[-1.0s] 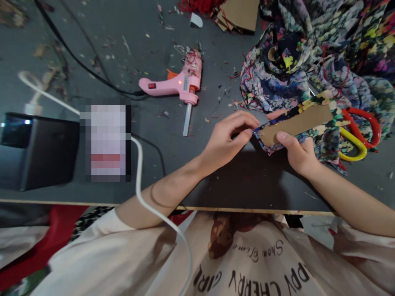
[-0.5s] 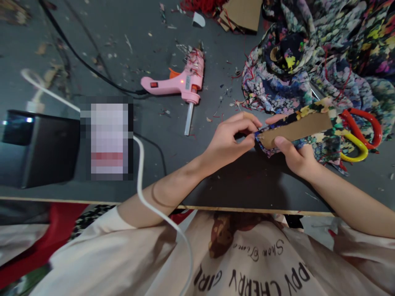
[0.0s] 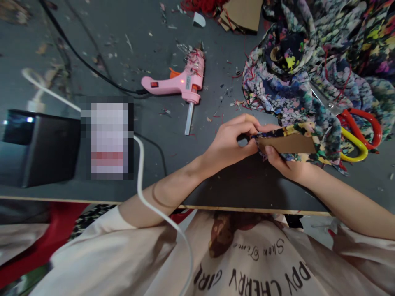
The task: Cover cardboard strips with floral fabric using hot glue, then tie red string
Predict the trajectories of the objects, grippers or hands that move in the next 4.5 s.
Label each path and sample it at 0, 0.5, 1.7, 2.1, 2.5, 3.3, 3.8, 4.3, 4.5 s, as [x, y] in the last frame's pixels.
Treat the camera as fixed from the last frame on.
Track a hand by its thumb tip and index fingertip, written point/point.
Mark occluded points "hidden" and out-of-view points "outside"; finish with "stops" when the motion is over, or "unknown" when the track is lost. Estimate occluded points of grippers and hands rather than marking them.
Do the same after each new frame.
cardboard strip with floral fabric backing: [288, 145] [282, 150] [283, 127] [265, 143] stops
left hand: [254, 139]/[254, 142] [256, 145]/[255, 143] [256, 125]/[255, 116] [264, 138]/[262, 122] [267, 141]/[263, 125] [265, 142]/[266, 129] stops
right hand: [263, 147]/[258, 150] [263, 150]/[245, 137] [265, 136]/[269, 145] [277, 132]/[277, 144] [262, 143]/[256, 145] [262, 143]/[255, 143] [268, 138]/[257, 141] [269, 136]/[261, 144] [266, 139]/[259, 142]

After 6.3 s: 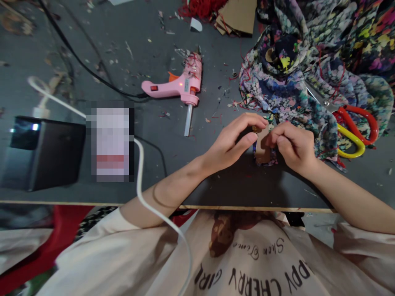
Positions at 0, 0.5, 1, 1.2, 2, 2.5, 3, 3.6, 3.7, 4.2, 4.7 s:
left hand: [258, 138]/[266, 132] [259, 138]/[267, 126] [264, 141]/[268, 129] [264, 141]/[268, 129] [266, 144]/[269, 132] [266, 143]/[268, 132] [266, 143]/[271, 132] [263, 150]/[274, 133] [262, 149]/[273, 131] [264, 147]/[272, 130] [259, 143]/[273, 128]
right hand: [275, 134]/[270, 148] [262, 142]/[254, 138] [263, 141]/[262, 149] [268, 139]/[268, 148] [265, 139]/[266, 152] [264, 139]/[265, 152] [266, 139]/[264, 151] [261, 148]/[260, 157] [260, 147]/[259, 155] [256, 144]/[263, 152] [259, 145]/[259, 151]

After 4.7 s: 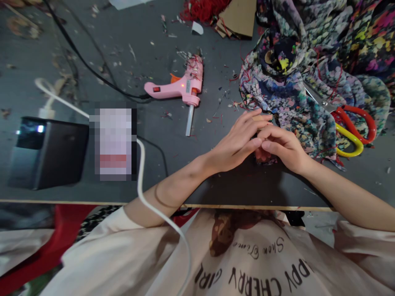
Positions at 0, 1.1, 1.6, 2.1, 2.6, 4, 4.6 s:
left hand: [259, 142]/[272, 128] [260, 141]/[273, 128] [260, 142]/[275, 127] [263, 146]/[276, 128] [263, 143]/[273, 127] [265, 146]/[272, 125] [236, 119]/[240, 133]
right hand: [259, 144]/[259, 150] [257, 146]/[246, 140] [256, 146]/[248, 141] [257, 146]/[253, 146] [259, 145]/[250, 143] [258, 140]/[254, 143] [282, 111]/[280, 131]

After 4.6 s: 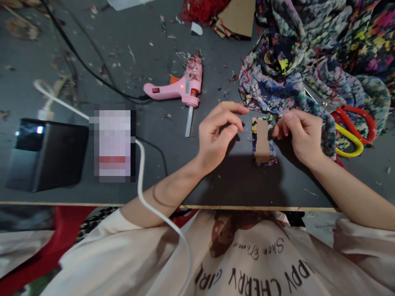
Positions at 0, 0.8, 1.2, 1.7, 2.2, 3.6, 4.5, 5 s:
cardboard strip with floral fabric backing: [263, 141] [263, 143] [262, 144] [262, 145] [265, 126] [260, 124] stops
left hand: [235, 120]/[240, 134] [248, 122]/[250, 119] [249, 125]/[254, 122] [250, 124]/[254, 123] [264, 127]/[251, 136] [256, 131]/[244, 135] [253, 130]/[245, 134] [257, 129]/[245, 135]
right hand: [282, 111]/[279, 132] [281, 110]/[271, 116] [267, 122]/[265, 125] [266, 119]/[267, 126] [287, 110]/[277, 100] [255, 139]/[249, 114] [254, 144]/[247, 112] [257, 143]/[244, 113]

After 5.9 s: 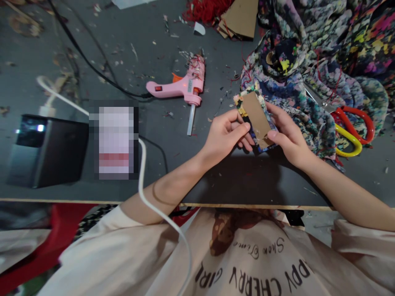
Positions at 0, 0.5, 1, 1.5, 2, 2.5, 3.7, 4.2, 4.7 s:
cardboard strip with floral fabric backing: [257, 120] [254, 120] [254, 120] [254, 117] [251, 115] [254, 119] [261, 139] [261, 139] [263, 143]
left hand: [257, 121]/[242, 129] [257, 121]/[241, 130] [260, 131]/[247, 133] [254, 125]/[244, 127] [253, 122]/[241, 127] [254, 126]/[243, 130] [258, 133]/[242, 139] [259, 131]/[241, 138] [265, 128]/[248, 139]
right hand: [266, 131]/[258, 104] [265, 130]/[262, 132] [261, 131]/[259, 137] [274, 121]/[270, 125] [258, 134]/[257, 136] [278, 118]/[275, 115] [261, 133]/[267, 139] [273, 121]/[270, 135] [260, 134]/[259, 137]

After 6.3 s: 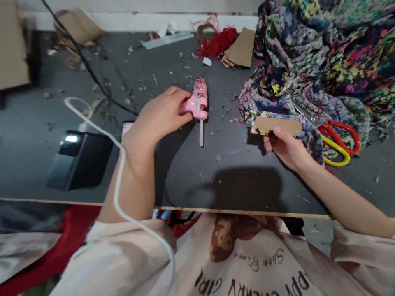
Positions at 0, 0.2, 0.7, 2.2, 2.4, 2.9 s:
pink hot glue gun: [194, 103] [203, 97] [208, 124] [218, 140] stops
left hand: [192, 114]/[192, 104] [212, 111]/[200, 101] [226, 133]/[219, 130] [228, 150]/[222, 144] [228, 149]/[221, 144] [229, 146]/[218, 143]
right hand: [272, 128]/[267, 135] [265, 135]/[271, 144] [269, 133]/[270, 135] [268, 134]/[272, 138] stops

